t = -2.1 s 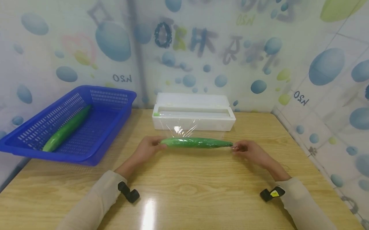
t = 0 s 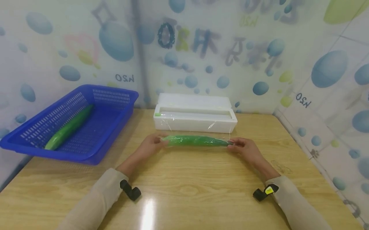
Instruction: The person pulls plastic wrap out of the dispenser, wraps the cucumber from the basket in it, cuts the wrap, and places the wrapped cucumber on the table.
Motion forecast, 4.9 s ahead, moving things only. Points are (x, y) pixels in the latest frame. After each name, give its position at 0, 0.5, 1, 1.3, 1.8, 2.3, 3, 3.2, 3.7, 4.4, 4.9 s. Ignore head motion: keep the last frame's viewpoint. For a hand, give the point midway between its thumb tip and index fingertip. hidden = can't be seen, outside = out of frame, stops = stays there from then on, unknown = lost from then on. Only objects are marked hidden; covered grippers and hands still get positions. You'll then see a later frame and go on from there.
green cucumber: (195, 141) (195, 137) (195, 133) (195, 131) (195, 131) (194, 132) stops
left hand: (166, 140) (166, 139) (164, 139) (166, 132) (166, 131) (165, 133) (164, 134) (164, 135) (161, 133) (159, 112) (158, 113)
right hand: (225, 144) (225, 141) (223, 138) (224, 137) (224, 135) (223, 138) (222, 139) (222, 139) (223, 139) (223, 139) (219, 125)

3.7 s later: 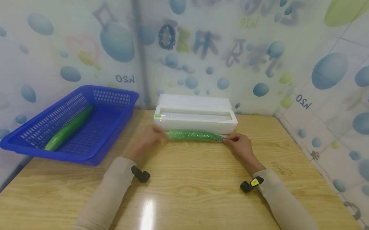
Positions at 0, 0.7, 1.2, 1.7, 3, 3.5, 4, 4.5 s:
left hand: (161, 134) (159, 113) stops
right hand: (223, 140) (223, 140) (219, 126) (176, 114) (156, 116) (159, 117) (161, 117) (164, 117)

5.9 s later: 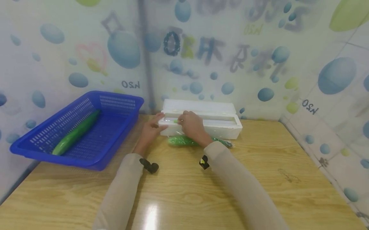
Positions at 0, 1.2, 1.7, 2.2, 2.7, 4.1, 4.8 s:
small green slide cutter: (176, 121) (186, 122) (192, 122) (195, 122) (198, 123) (204, 123) (210, 124)
right hand: (176, 122) (186, 122) (191, 122) (194, 123) (197, 123) (202, 123) (208, 124)

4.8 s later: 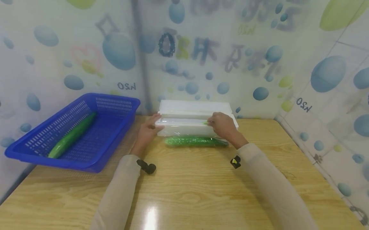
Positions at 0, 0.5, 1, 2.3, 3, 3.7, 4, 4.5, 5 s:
small green slide cutter: (206, 123) (209, 123) (214, 123) (221, 123) (228, 123) (231, 124) (231, 124) (232, 124) (235, 124)
right hand: (204, 123) (209, 124) (213, 124) (220, 123) (228, 124) (230, 123) (230, 123) (231, 124) (234, 123)

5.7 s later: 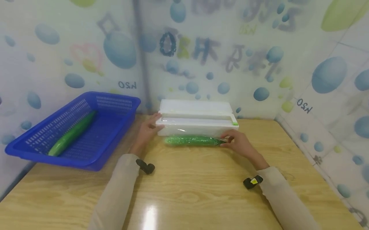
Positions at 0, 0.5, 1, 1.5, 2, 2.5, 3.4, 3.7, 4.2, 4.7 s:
green cucumber: (196, 141) (196, 140) (190, 149) (189, 154) (190, 156) (192, 156) stops
clear plastic wrap sheet: (196, 135) (196, 136) (190, 145) (189, 150) (189, 153) (192, 153) (194, 156) stops
left hand: (158, 119) (159, 119) (156, 123) (153, 130) (168, 153) stops
right hand: (217, 142) (214, 144) (211, 154) (212, 157) (213, 160) (214, 158) stops

